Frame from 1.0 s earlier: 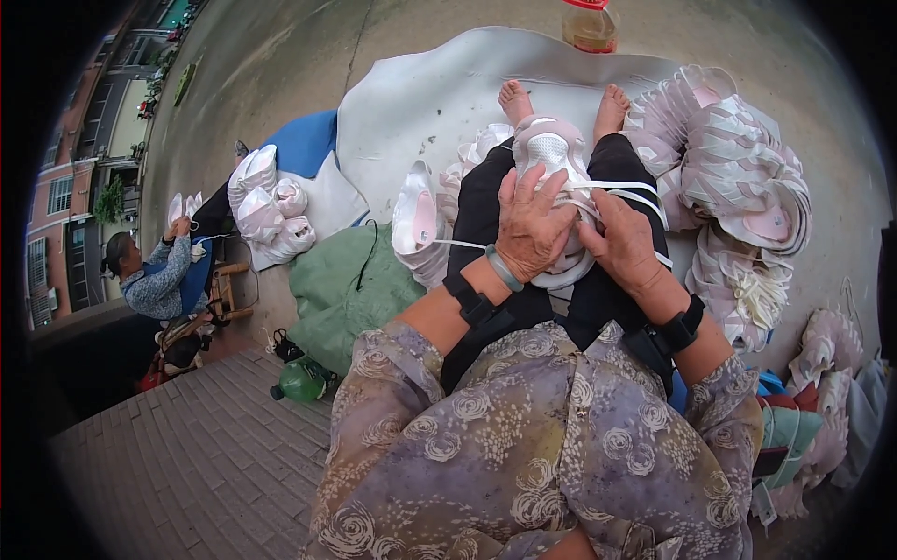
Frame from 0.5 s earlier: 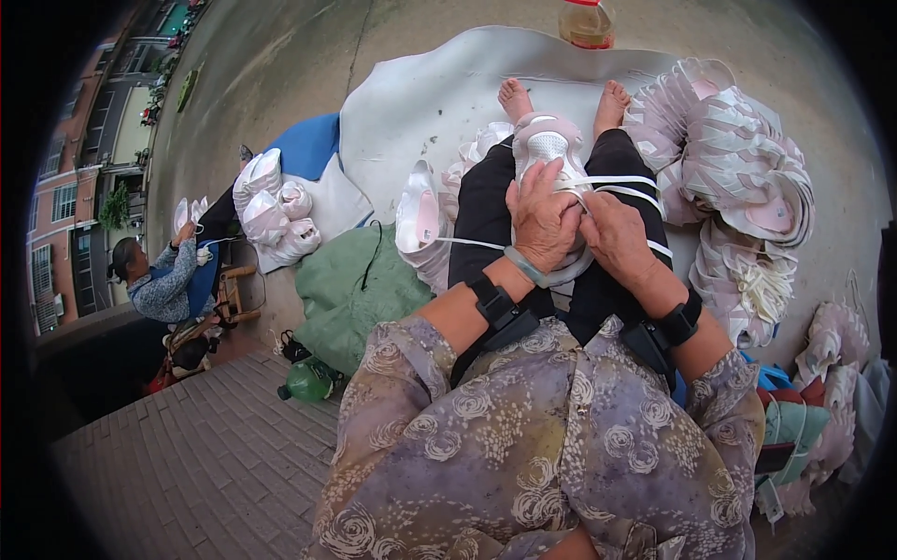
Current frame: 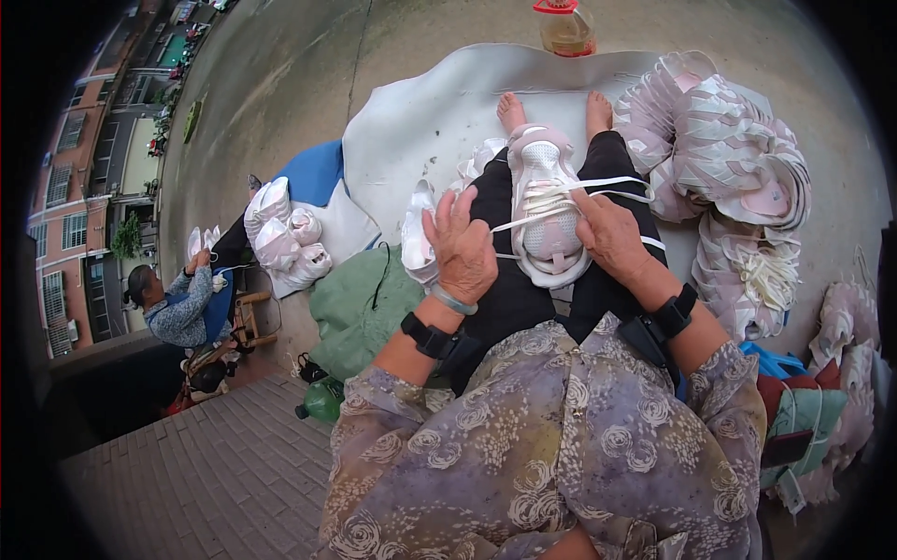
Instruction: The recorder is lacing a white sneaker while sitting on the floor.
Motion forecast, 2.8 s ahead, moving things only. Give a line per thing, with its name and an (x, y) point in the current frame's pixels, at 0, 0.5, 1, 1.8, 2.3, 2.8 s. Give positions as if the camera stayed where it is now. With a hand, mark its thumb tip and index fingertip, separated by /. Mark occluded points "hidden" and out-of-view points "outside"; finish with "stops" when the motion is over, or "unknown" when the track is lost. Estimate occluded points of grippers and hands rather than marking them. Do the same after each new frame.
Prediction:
left hand: (486, 239)/(483, 238) (421, 263)/(414, 253) (530, 227)/(518, 226) (504, 252)/(493, 255) (493, 261)/(486, 266) (495, 261)/(492, 265)
right hand: (581, 220)/(576, 194) (580, 228)/(575, 199) (587, 234)/(599, 186) (578, 235)/(589, 208) (576, 234)/(588, 208) (596, 211)/(602, 210)

